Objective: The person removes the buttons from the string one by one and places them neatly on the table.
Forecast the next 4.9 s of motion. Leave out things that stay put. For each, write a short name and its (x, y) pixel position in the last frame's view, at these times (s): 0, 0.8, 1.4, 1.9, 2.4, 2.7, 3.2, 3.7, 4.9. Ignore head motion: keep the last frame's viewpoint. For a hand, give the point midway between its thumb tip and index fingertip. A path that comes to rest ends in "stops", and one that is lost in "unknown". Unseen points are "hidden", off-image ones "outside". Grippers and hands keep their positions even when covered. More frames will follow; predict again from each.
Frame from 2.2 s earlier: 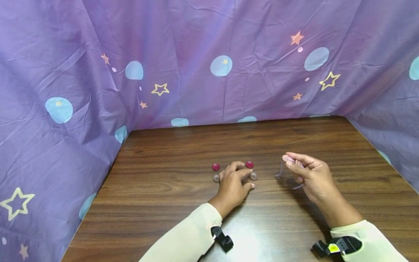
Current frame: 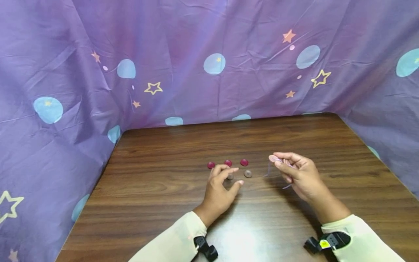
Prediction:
light pink button: (273, 158) (260, 168) (254, 176) (250, 180) (248, 181) (248, 182) (246, 180) (246, 180) (238, 180)
purple string: (282, 162) (269, 171) (262, 180) (259, 182) (258, 183) (257, 182) (258, 179) (259, 181) (257, 176)
left hand: (246, 175) (248, 174) (250, 176) (252, 178) (253, 180) (253, 182) (252, 181) (252, 181) (245, 180)
right hand: (279, 158) (265, 166) (259, 177) (256, 179) (254, 181) (255, 181) (256, 179) (256, 181) (262, 176)

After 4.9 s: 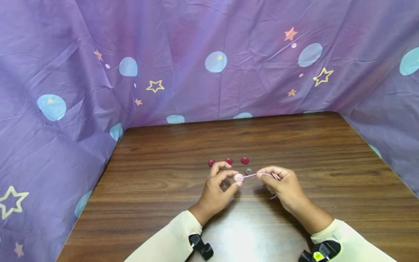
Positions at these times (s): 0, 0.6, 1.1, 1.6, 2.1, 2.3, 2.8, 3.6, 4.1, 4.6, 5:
light pink button: (239, 178) (235, 178) (233, 177) (228, 176) (223, 176) (221, 176) (214, 178) (212, 181) (212, 182) (213, 185) (212, 186)
purple string: (257, 174) (259, 173) (260, 171) (269, 167) (273, 163) (273, 160) (274, 161) stops
left hand: (245, 178) (241, 178) (239, 178) (234, 177) (230, 176) (228, 177) (222, 178) (219, 181) stops
right hand: (262, 174) (265, 172) (267, 170) (271, 166) (281, 162) (281, 158) (281, 156) (280, 163) stops

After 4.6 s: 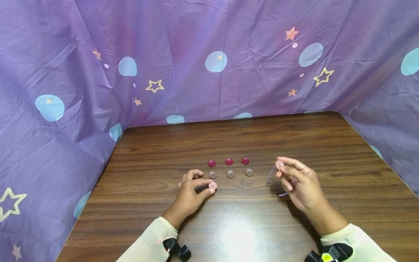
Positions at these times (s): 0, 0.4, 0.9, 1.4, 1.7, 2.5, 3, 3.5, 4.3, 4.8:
purple string: (274, 167) (274, 165) (275, 166) (283, 166) (282, 167) stops

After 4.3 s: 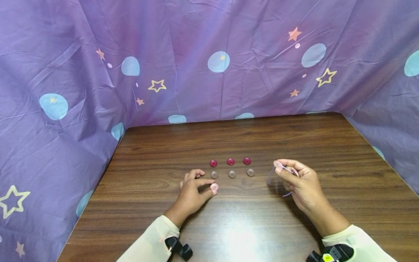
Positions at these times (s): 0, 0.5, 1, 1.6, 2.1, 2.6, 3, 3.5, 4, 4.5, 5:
light pink button: (278, 165) (277, 165) (275, 167) (274, 168) (273, 168) (272, 169) (270, 169) (268, 171) (266, 172) stops
purple string: (284, 168) (284, 170) (283, 171) (282, 171) (281, 171) (280, 172) (280, 172) stops
left hand: (221, 185) (221, 182) (218, 175) (227, 174) (239, 171) (253, 167) (260, 168) (268, 170) (271, 172) stops
right hand: (281, 166) (280, 167) (279, 168) (278, 169) (277, 169) (276, 170) (275, 170) (273, 172) stops

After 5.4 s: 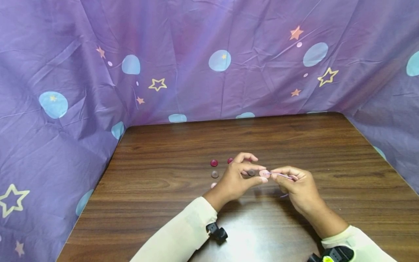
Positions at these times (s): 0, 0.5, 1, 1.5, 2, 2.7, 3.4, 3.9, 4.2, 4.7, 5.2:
light pink button: (264, 174) (260, 174) (257, 173) (250, 173) (246, 173) (239, 178) (232, 180) (229, 183) (230, 184) stops
left hand: (270, 174) (266, 173) (262, 172) (256, 172) (252, 172) (246, 178) (238, 179) (236, 182) (236, 183) (237, 185) (238, 186)
right hand: (275, 173) (278, 172) (279, 170) (280, 170) (281, 169) stops

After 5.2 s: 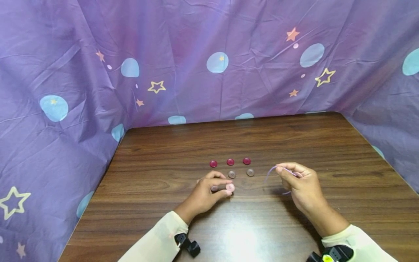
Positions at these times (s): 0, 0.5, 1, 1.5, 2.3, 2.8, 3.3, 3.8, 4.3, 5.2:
purple string: (276, 167) (276, 167) (275, 167) (275, 167) (275, 167) (275, 166) (276, 166) (276, 166) (282, 165) (285, 163)
right hand: (281, 167) (280, 167) (279, 167) (279, 168) (280, 167) (281, 167) (281, 167) (281, 167) (292, 162) (289, 155)

